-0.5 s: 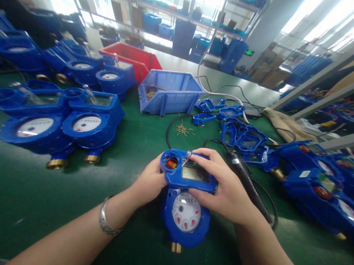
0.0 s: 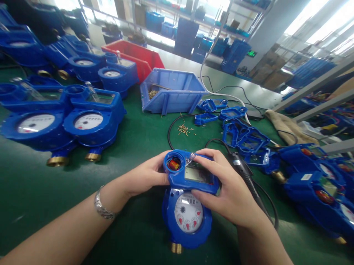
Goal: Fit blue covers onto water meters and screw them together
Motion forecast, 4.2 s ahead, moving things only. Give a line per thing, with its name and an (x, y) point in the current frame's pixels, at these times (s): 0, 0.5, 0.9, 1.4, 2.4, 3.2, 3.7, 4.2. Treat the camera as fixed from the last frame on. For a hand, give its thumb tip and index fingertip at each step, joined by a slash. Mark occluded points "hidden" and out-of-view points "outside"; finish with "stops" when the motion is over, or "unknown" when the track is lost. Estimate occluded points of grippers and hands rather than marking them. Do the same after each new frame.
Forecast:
blue water meter with brass fittings: (187, 205) (187, 205) (188, 206) (189, 206) (192, 208) (192, 209) (193, 198) (186, 190)
left hand: (181, 178)/(186, 161) (174, 185)/(185, 160) (189, 181)/(183, 158) (188, 179)/(183, 158) (192, 187)/(182, 161) (196, 187)/(192, 167) (168, 202)/(192, 191) (165, 175)/(162, 166)
right hand: (194, 186)/(189, 157) (195, 188)/(187, 161) (196, 189)/(189, 163) (200, 194)/(192, 161) (210, 155)/(197, 152) (204, 152)/(194, 162) (215, 213)/(218, 174) (205, 213)/(209, 198)

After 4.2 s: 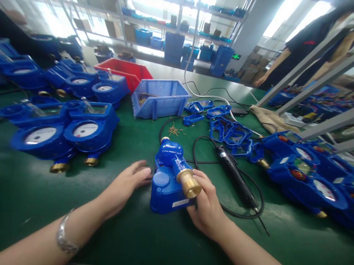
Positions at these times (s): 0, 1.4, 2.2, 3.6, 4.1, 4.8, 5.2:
blue water meter with brass fittings: (173, 179) (160, 169) (160, 159) stops
left hand: (154, 168)/(153, 163) (158, 165)/(167, 170) (156, 159)/(157, 161) (156, 158)/(157, 162) (155, 160)/(155, 163) stops
right hand: (192, 197)/(189, 180) (159, 171)/(150, 167) (177, 144)/(177, 144) (172, 131)/(174, 129) (181, 136)/(185, 138) (190, 150)/(191, 148) (181, 173)/(185, 172)

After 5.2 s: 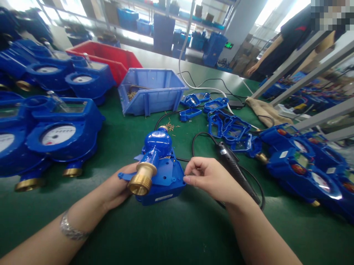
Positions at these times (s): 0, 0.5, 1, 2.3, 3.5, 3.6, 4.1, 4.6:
blue water meter with brass fittings: (158, 166) (159, 167) (158, 166) (153, 165) (162, 178) stops
black electric screwdriver: (238, 172) (238, 172) (238, 172) (238, 172) (294, 147) (281, 135) (259, 109) (226, 118)
left hand: (153, 170)/(153, 170) (152, 171)/(153, 170) (152, 167)/(153, 168) (151, 164)/(158, 168) (155, 174)/(165, 173) stops
right hand: (183, 179)/(187, 178) (193, 170)/(190, 160) (195, 148)/(193, 143) (153, 196)/(149, 201) (306, 130)/(307, 100) (270, 124)/(275, 93) (221, 117)/(234, 95) (192, 137)/(201, 124)

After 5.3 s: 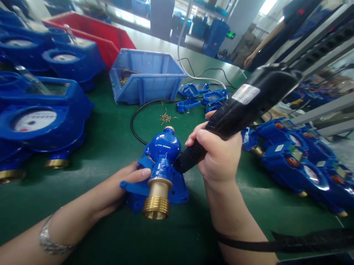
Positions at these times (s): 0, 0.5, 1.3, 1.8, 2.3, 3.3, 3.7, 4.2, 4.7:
blue water meter with brass fittings: (160, 173) (160, 174) (162, 175) (162, 175) (155, 176) (159, 177) (153, 175) (151, 173) (156, 179)
left hand: (155, 170)/(163, 167) (152, 176)/(164, 173) (152, 177)/(161, 167) (152, 177)/(161, 167) (150, 177)/(159, 167) (150, 178)/(159, 167) (152, 176)/(161, 163) (151, 177)/(160, 166) (145, 150)/(144, 162)

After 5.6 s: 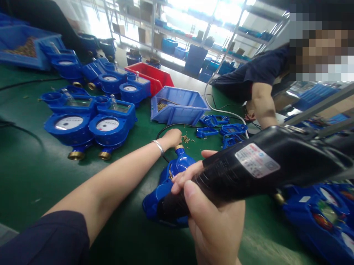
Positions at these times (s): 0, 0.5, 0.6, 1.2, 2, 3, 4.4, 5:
blue water meter with brass fittings: (170, 186) (170, 186) (170, 186) (170, 186) (178, 193) (179, 193) (167, 201) (159, 191)
black electric screwdriver: (226, 171) (226, 170) (226, 170) (227, 183) (230, 139) (209, 145) (243, 215) (243, 215)
left hand: (187, 138)/(185, 135) (171, 175)/(167, 178) (170, 178)/(168, 182) (171, 178)/(164, 186) (168, 187)/(172, 173) (169, 192)/(169, 174) (197, 189)/(198, 171) (185, 202)/(184, 193)

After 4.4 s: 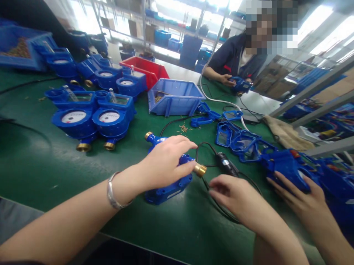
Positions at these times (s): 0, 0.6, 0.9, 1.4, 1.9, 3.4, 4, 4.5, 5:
blue water meter with brass fittings: (170, 175) (163, 169) (171, 176) (177, 175) (178, 173) (189, 185) (174, 179) (180, 179) (181, 180)
blue meter cover with window: hidden hidden hidden hidden hidden hidden (176, 154) (185, 154) (185, 153)
left hand: (195, 162)/(196, 150) (185, 174)/(184, 167) (168, 169)/(167, 159) (183, 180)/(182, 166) (200, 208)/(199, 182) (173, 189)/(188, 189) (177, 174)/(178, 166) (165, 184)/(163, 167) (167, 210)/(176, 172)
right hand: (210, 187)/(207, 183) (172, 194)/(171, 162) (189, 179)/(181, 159) (193, 176)/(184, 159) (203, 176)/(187, 163) (212, 164)/(190, 166) (184, 172)/(198, 149) (187, 169)/(196, 146) (188, 165)/(197, 145)

